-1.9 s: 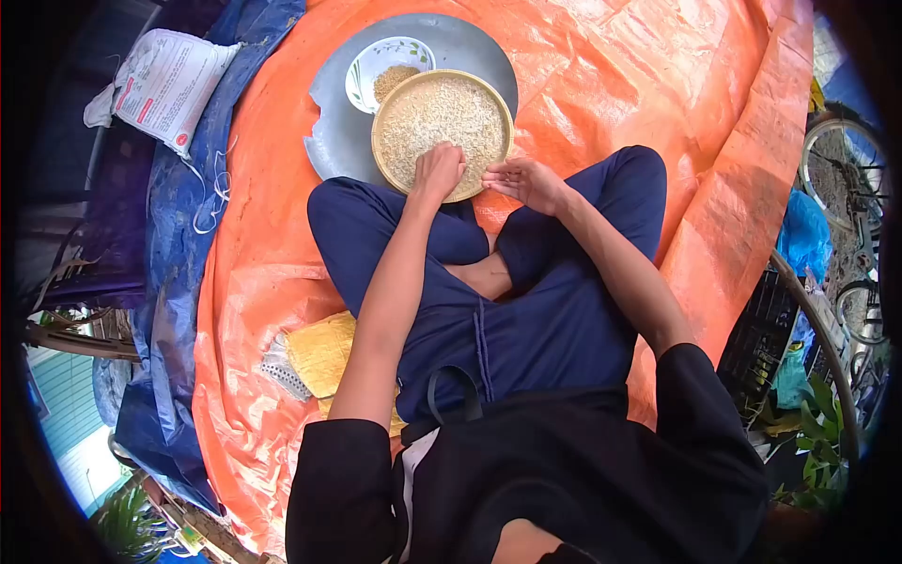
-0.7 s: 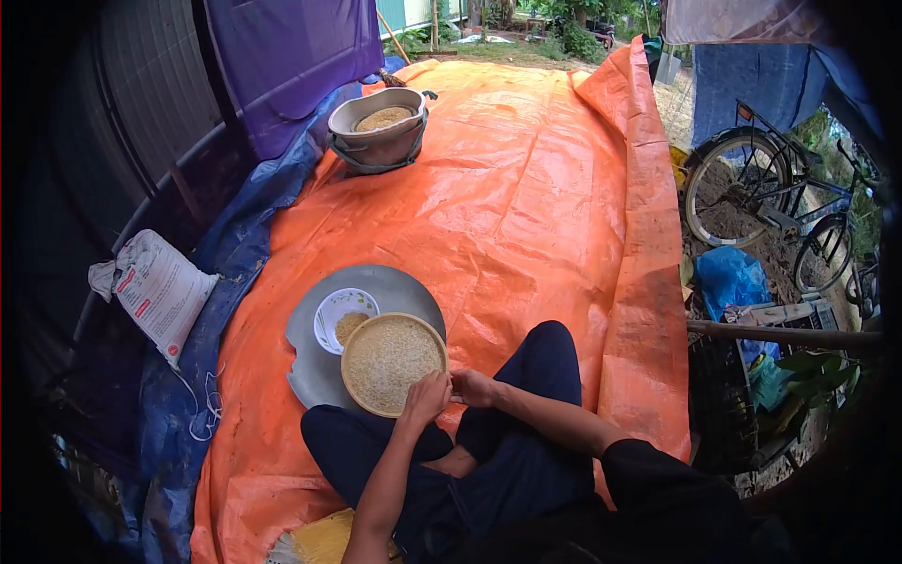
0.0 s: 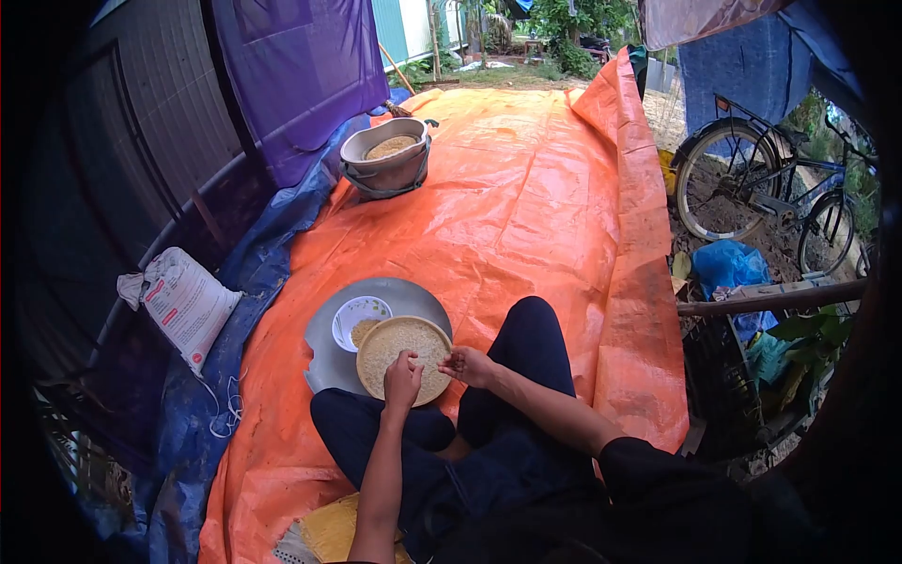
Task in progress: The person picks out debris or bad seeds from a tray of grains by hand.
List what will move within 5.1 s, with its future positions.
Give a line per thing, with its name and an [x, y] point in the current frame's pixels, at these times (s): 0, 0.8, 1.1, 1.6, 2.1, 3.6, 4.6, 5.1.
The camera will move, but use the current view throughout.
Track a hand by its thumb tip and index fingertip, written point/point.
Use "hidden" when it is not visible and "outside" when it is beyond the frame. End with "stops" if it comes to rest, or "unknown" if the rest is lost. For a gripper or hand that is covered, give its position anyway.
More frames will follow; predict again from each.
left hand: [419, 365]/[416, 357] [400, 362]/[396, 347] [394, 360]/[392, 349] [390, 358]/[388, 354] [393, 360]/[393, 361] [276, 398]/[271, 393] [267, 333]/[267, 327] [259, 330]/[262, 323]
right hand: [451, 347]/[444, 357] [451, 342]/[443, 351] [447, 336]/[437, 347] [433, 340]/[425, 350] [439, 343]/[434, 353] [496, 311]/[477, 313] [510, 302]/[494, 301] [553, 301]/[538, 295]

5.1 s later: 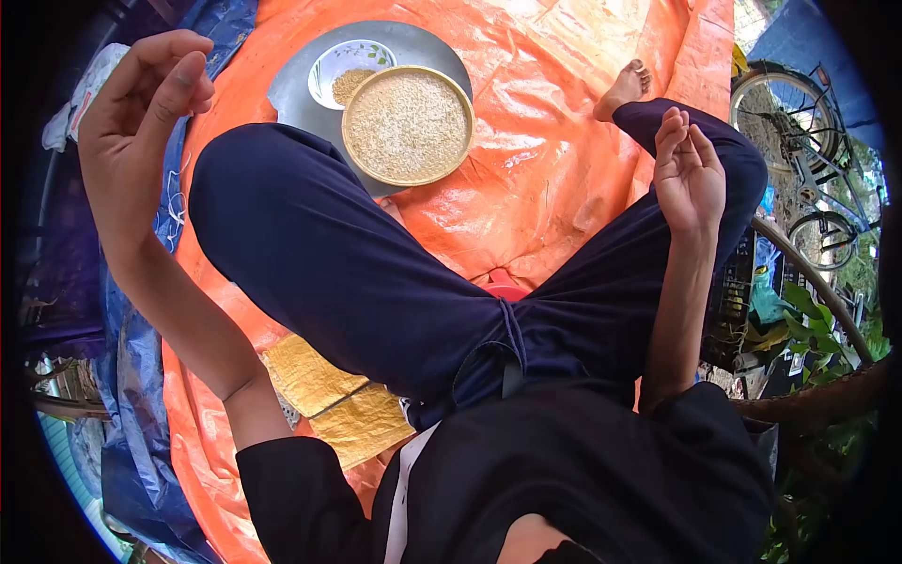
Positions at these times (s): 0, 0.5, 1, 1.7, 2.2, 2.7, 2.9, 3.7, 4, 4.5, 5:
left hand: [191, 63]/[201, 49] [267, 26]/[272, 17] [291, 18]/[297, 17] [309, 16]/[321, 19] [329, 3]/[342, 14] [361, 12]/[365, 10] [333, 29]/[336, 6] [346, 108]/[342, 109] [345, 111]/[341, 112] [370, 130]/[369, 126] [387, 136]/[388, 125]
right hand: [695, 132]/[682, 115] [671, 128]/[655, 117] [672, 119]/[657, 107] [664, 123]/[645, 111] [678, 130]/[664, 116] [705, 168]/[696, 153] [677, 131]/[661, 117] [491, 94]/[483, 110] [469, 97]/[453, 113] [460, 104]/[436, 121] [472, 110]/[448, 128]

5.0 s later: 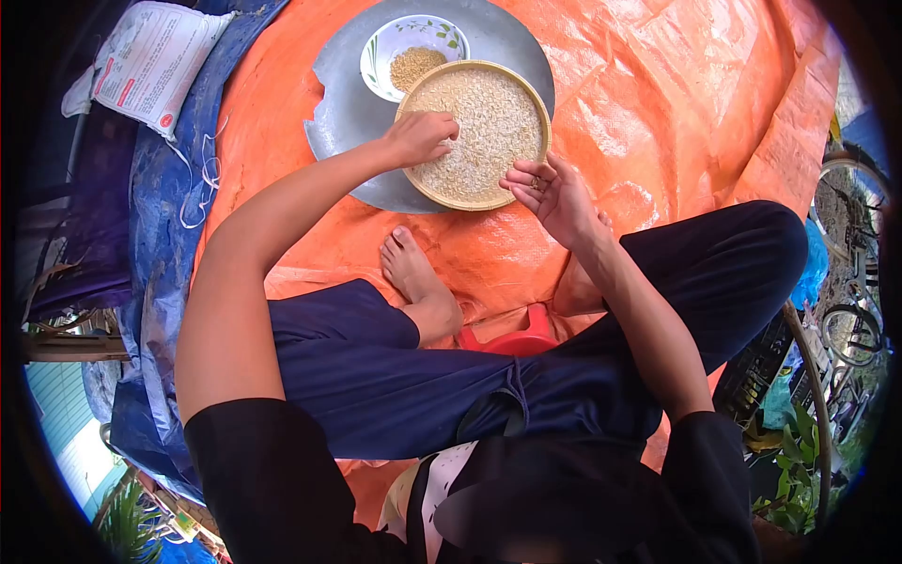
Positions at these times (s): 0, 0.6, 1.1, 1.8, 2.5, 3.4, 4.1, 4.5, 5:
left hand: [446, 149]/[449, 136] [432, 100]/[431, 97] [445, 99]/[439, 97] [440, 91]/[439, 89] [435, 93]/[438, 92] [442, 103]/[434, 100] [437, 101]/[438, 101] [443, 103]/[438, 98] [561, 174]/[557, 169]
right hand: [552, 152]/[518, 166] [551, 152]/[516, 170] [552, 152]/[515, 171] [557, 148]/[521, 167] [556, 147]/[519, 166] [556, 147]/[517, 168] [557, 147]/[518, 168] [565, 145]/[522, 165] [577, 141]/[541, 141]

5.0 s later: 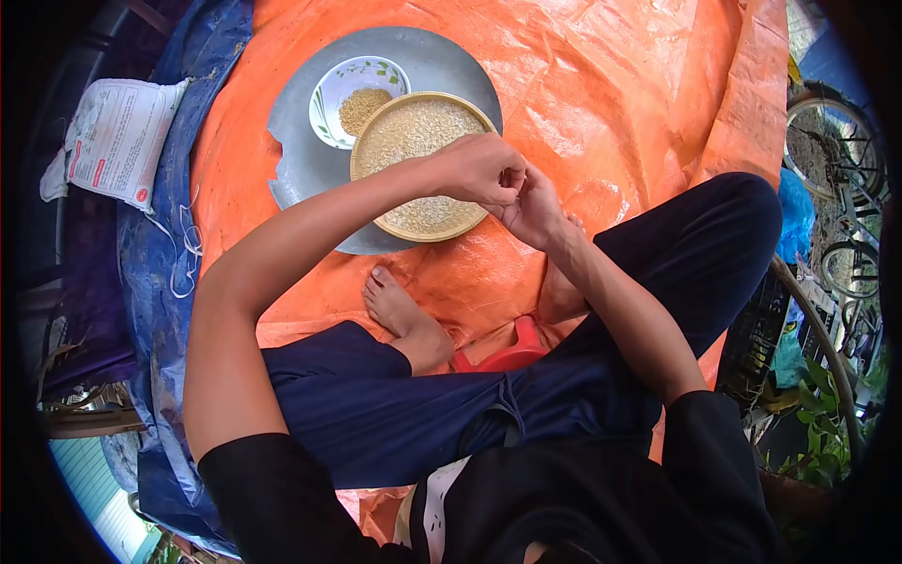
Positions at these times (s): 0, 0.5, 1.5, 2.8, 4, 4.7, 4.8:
left hand: [509, 193]/[505, 188] [499, 193]/[493, 181] [503, 197]/[514, 189] [380, 146]/[377, 144] [385, 162]/[386, 161] [477, 173]/[471, 169] [449, 161]/[444, 156]
right hand: [523, 155]/[488, 163] [537, 147]/[480, 165] [541, 151]/[485, 167] [503, 169]/[476, 191] [501, 168]/[472, 192] [511, 165]/[475, 185] [512, 165]/[474, 185]

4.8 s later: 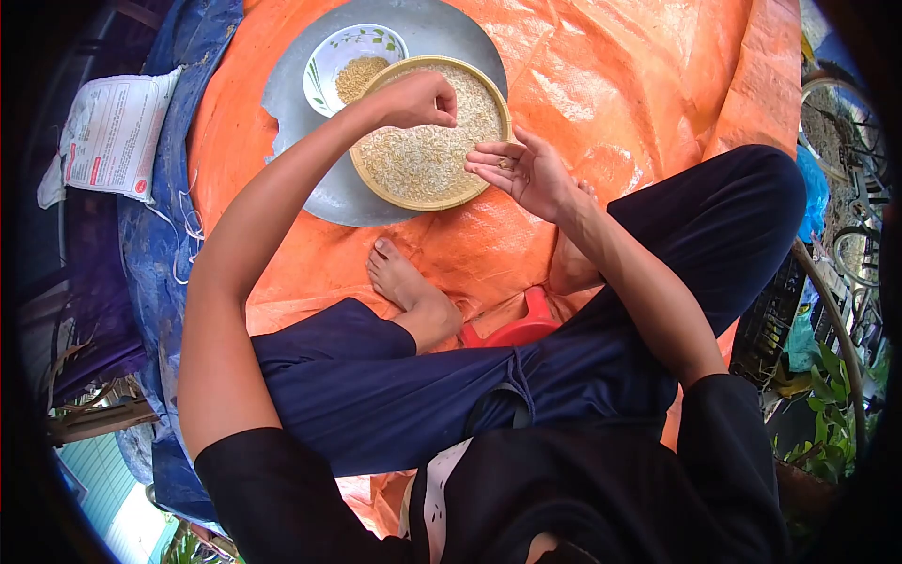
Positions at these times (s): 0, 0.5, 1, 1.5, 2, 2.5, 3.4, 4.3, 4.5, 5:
left hand: [450, 124]/[445, 120] [381, 126]/[383, 122] [382, 131]/[386, 129] [499, 157]/[501, 155] [386, 115]/[388, 113] [377, 133]/[377, 130] [415, 126]/[413, 134] [380, 142]/[380, 140] [384, 149]/[386, 145] [384, 152]/[386, 153]

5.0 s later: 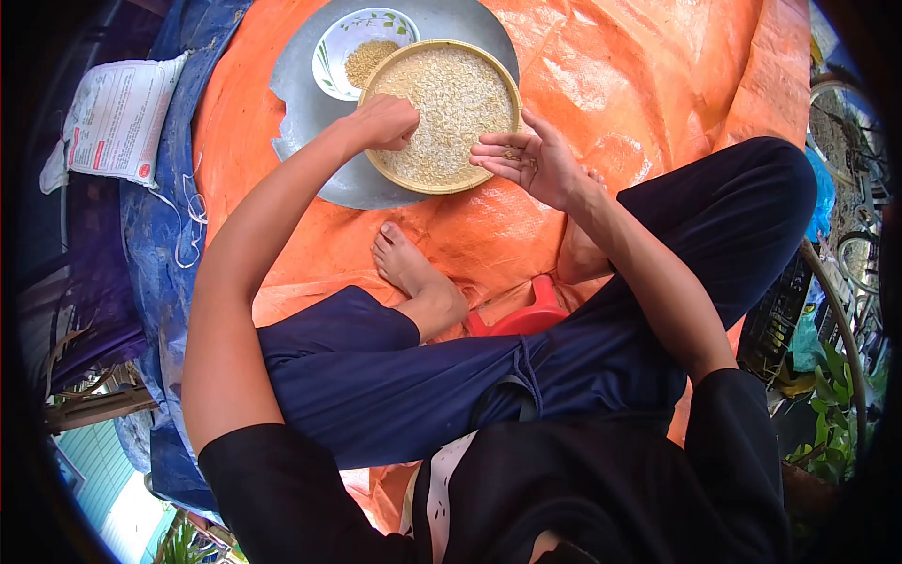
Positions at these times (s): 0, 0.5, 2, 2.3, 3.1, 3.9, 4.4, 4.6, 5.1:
left hand: [394, 134]/[395, 135] [388, 106]/[388, 101] [516, 152]/[507, 156] [526, 156]/[513, 158] [508, 152]/[506, 143] [403, 121]/[394, 118] [409, 117]/[403, 111] [413, 123]/[406, 117] [419, 109]/[404, 115]

